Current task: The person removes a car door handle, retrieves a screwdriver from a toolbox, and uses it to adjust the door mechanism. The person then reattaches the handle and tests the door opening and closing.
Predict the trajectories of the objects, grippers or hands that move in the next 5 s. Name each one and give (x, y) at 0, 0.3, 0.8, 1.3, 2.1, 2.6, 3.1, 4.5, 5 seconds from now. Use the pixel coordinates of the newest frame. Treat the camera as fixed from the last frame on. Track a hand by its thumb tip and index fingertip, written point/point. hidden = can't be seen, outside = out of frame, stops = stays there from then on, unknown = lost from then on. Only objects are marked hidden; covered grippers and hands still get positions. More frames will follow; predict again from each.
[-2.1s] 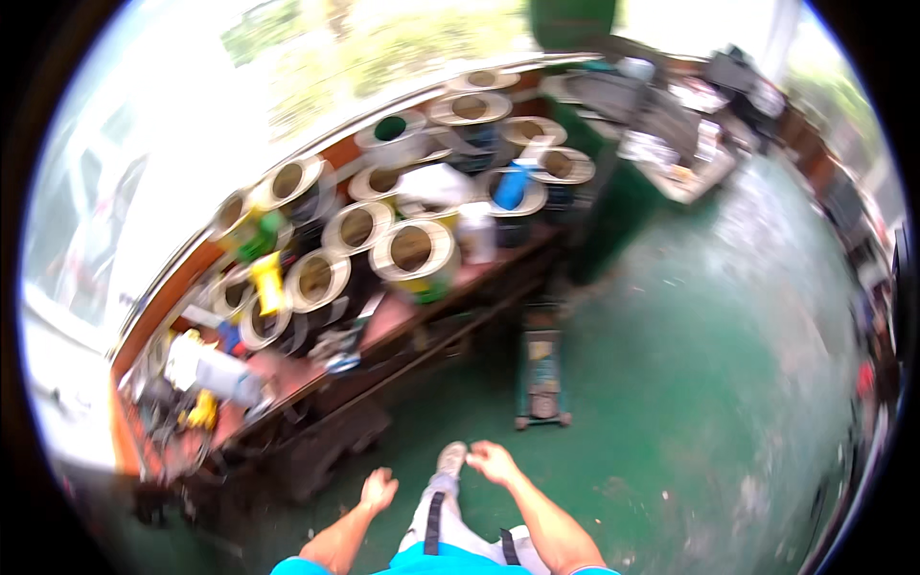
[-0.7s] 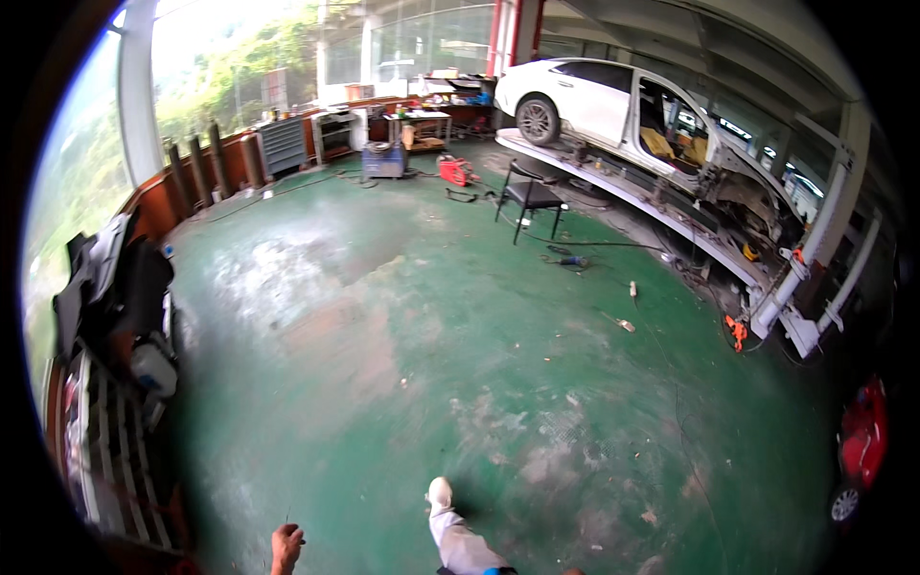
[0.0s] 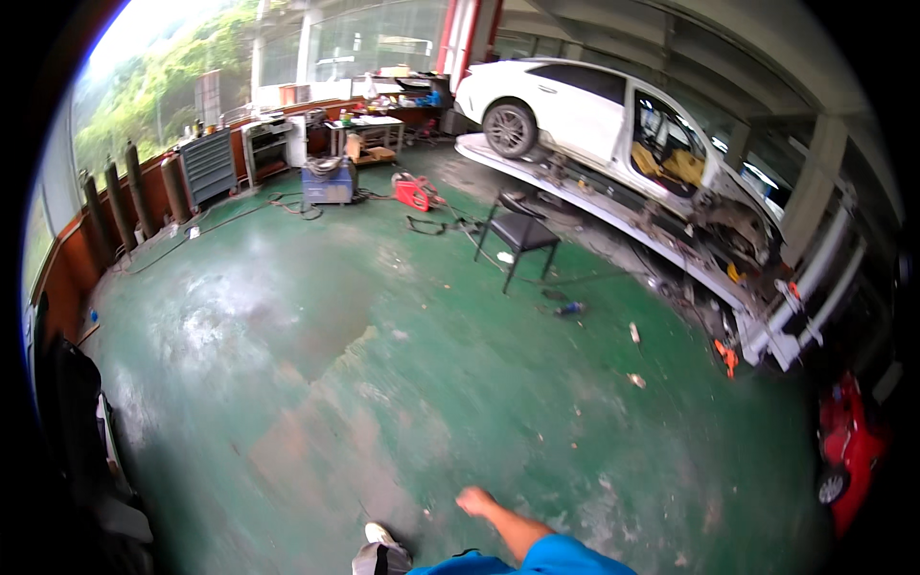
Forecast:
left hand: outside (239, 445)/(241, 448) (253, 385)/(255, 391) (237, 271)/(237, 276) (252, 221)/(252, 223) (241, 171)/(240, 175) (252, 168)/(251, 170) (265, 148)/(265, 151) (266, 146)/(266, 149)
right hand: (476, 503)/(484, 508) (451, 489)/(457, 500) (361, 286)/(362, 288) (334, 258)/(335, 257) (313, 170)/(313, 171) (301, 180)/(300, 181) (300, 153)/(300, 154) (281, 128)/(284, 127) (280, 126)/(282, 127)

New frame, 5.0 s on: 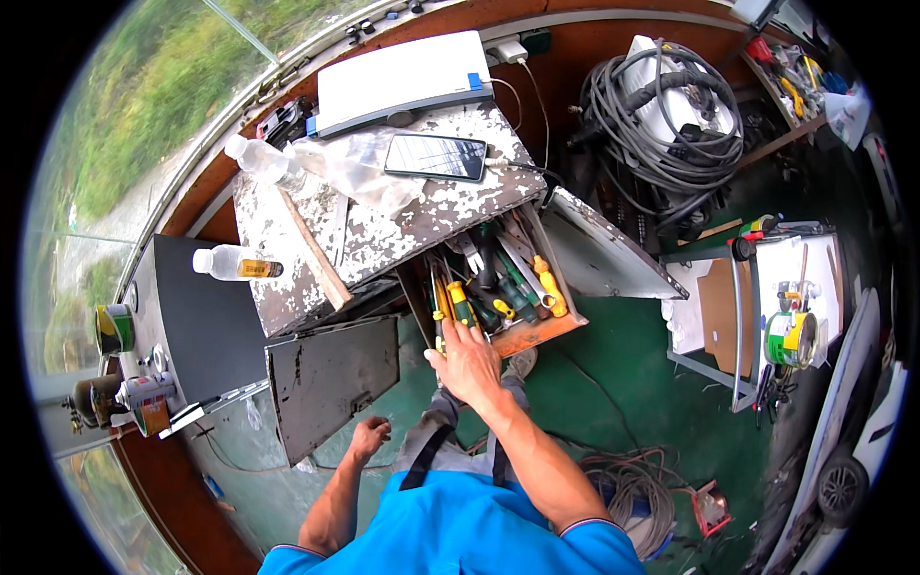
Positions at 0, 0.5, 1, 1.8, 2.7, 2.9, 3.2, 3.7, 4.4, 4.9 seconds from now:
yellow and green screwdriver: (461, 303) (461, 303) (461, 303) (461, 303) (461, 303) (461, 303) (457, 301) (482, 268) (516, 255) (516, 255)
black and yellow patterned screwdriver: (440, 331) (524, 305) stops
teal-handled screwdriver: (516, 299) hidden hidden (485, 294) (536, 288) stops
right hand: (432, 351)/(449, 323) (508, 299)/(528, 275) (466, 323)/(483, 296) (480, 318)/(491, 297) (505, 322)/(497, 310) (503, 324)/(501, 298) (452, 324)/(478, 284) (498, 292)/(493, 246) (460, 327)/(462, 296) (501, 330)/(500, 323)

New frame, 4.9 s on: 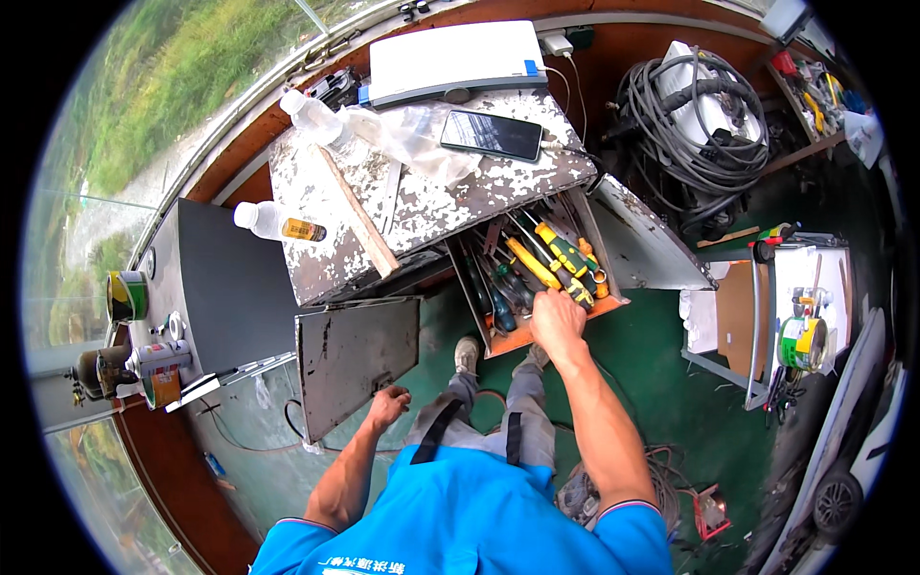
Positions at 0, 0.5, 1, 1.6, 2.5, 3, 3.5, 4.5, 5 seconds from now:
thin metal rod tool: hidden hidden hidden hidden (585, 328) (597, 344) (578, 342) (581, 341) (580, 353)
yellow and green screwdriver: (561, 247) (561, 247) (561, 247) (561, 247) (561, 247) (561, 247) (561, 247) (561, 247) (562, 215)
left hand: (407, 397)/(408, 397) (408, 398)/(409, 398) (401, 400)/(402, 401) (426, 371)/(425, 364) (554, 282)/(516, 253) (594, 272)/(585, 236) (544, 288)/(519, 264) (495, 244)/(482, 249) (590, 255)/(581, 223)
right hand: (540, 312)/(538, 306) (555, 311)/(556, 303) (556, 309)/(558, 301) (566, 328)/(557, 328) (608, 335)/(606, 327) (614, 351)/(613, 342) (604, 351)/(601, 341) (608, 353)/(608, 344) (605, 368)/(609, 359)

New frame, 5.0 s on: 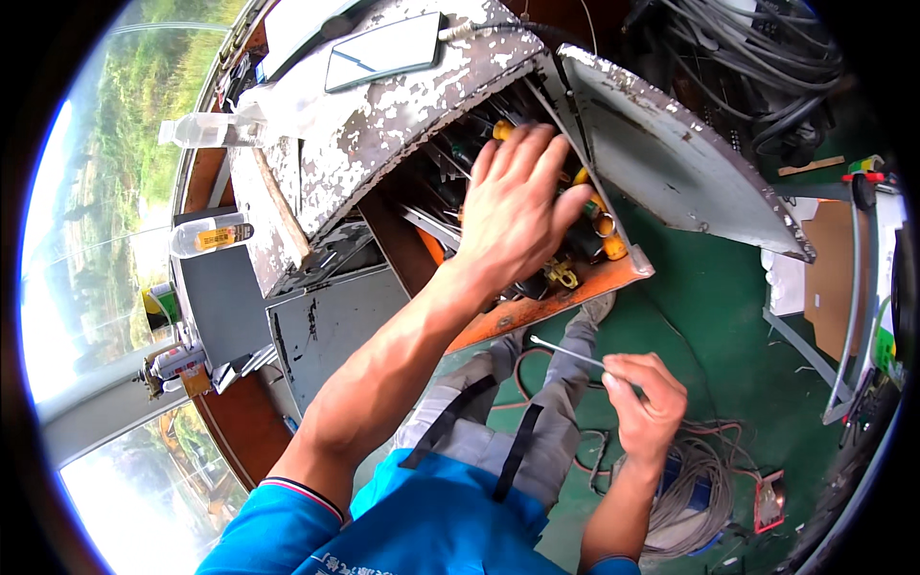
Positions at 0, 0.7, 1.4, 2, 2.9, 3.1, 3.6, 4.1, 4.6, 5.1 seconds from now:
thin metal rod tool: (569, 354) (548, 412) (529, 400) (564, 370) (535, 433) (534, 450) (494, 490) (492, 546) outside outside
yellow and green screwdriver: (507, 134) (439, 250) (429, 246) (446, 232) (443, 239) (443, 239) (443, 239) hidden hidden hidden
left hand: (575, 191)/(553, 139) (467, 287)/(454, 227) (446, 291)/(445, 248) (453, 281)/(457, 234) (516, 442)/(543, 414) (511, 463)/(541, 434) (470, 476)/(497, 463) (463, 572)/(481, 565) outside outside
right hand: (611, 378)/(614, 367) (540, 409)/(545, 402) (522, 394)/(526, 389) (569, 393)/(573, 383) (552, 454)/(546, 429) (557, 466)/(541, 442) (508, 515)/(502, 495) (487, 556)/(479, 547) outside outside

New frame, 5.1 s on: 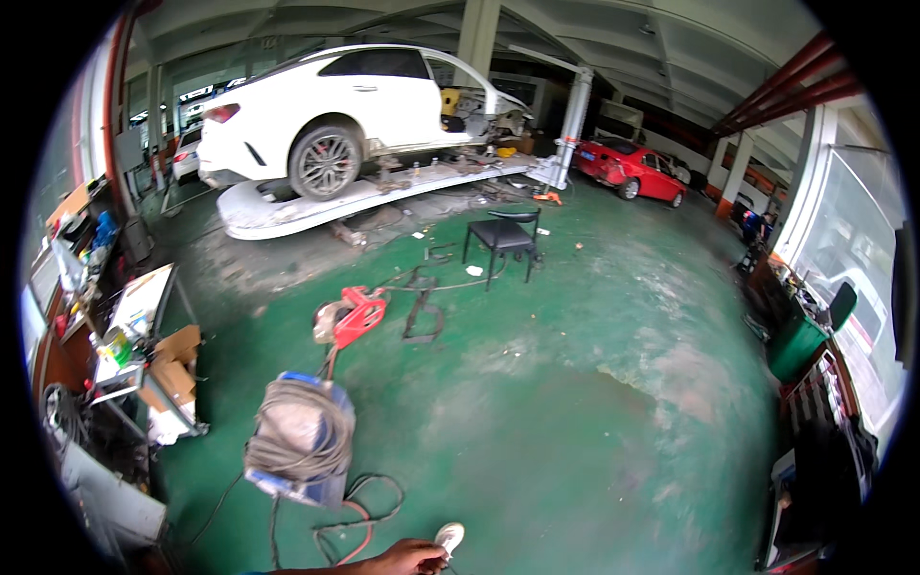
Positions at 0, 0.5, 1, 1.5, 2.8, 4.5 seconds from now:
thin metal rod tool: (503, 509) (633, 392) (678, 336) hidden (688, 230) (684, 200)
left hand: (444, 551)/(447, 560) (591, 378)/(587, 382) (516, 396)/(515, 395) (605, 301)/(603, 302) (673, 231)/(672, 234) (681, 198)/(681, 200)
right hand: outside (613, 550)/(604, 556) (679, 341)/(673, 347) (682, 342)/(678, 346) (690, 232)/(688, 233) (687, 201)/(686, 202)

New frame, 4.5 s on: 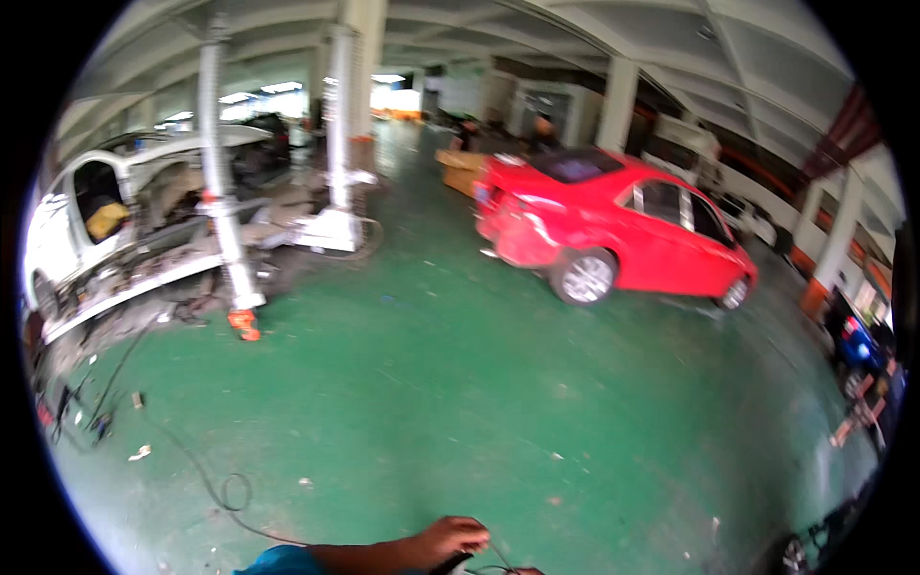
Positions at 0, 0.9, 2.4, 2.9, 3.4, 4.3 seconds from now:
thin metal rod tool: (499, 553) (720, 379) (779, 297) (782, 295) (784, 289) (786, 282)
left hand: (477, 534)/(482, 540) (714, 371)/(713, 378) (735, 325)/(733, 328) (757, 290)/(756, 292) (753, 301)/(752, 303) (785, 279)/(785, 281)
right hand: outside (726, 380)/(723, 384) (782, 299)/(779, 300) (784, 297)/(782, 297) (786, 286)/(784, 288) (787, 284)/(786, 285)

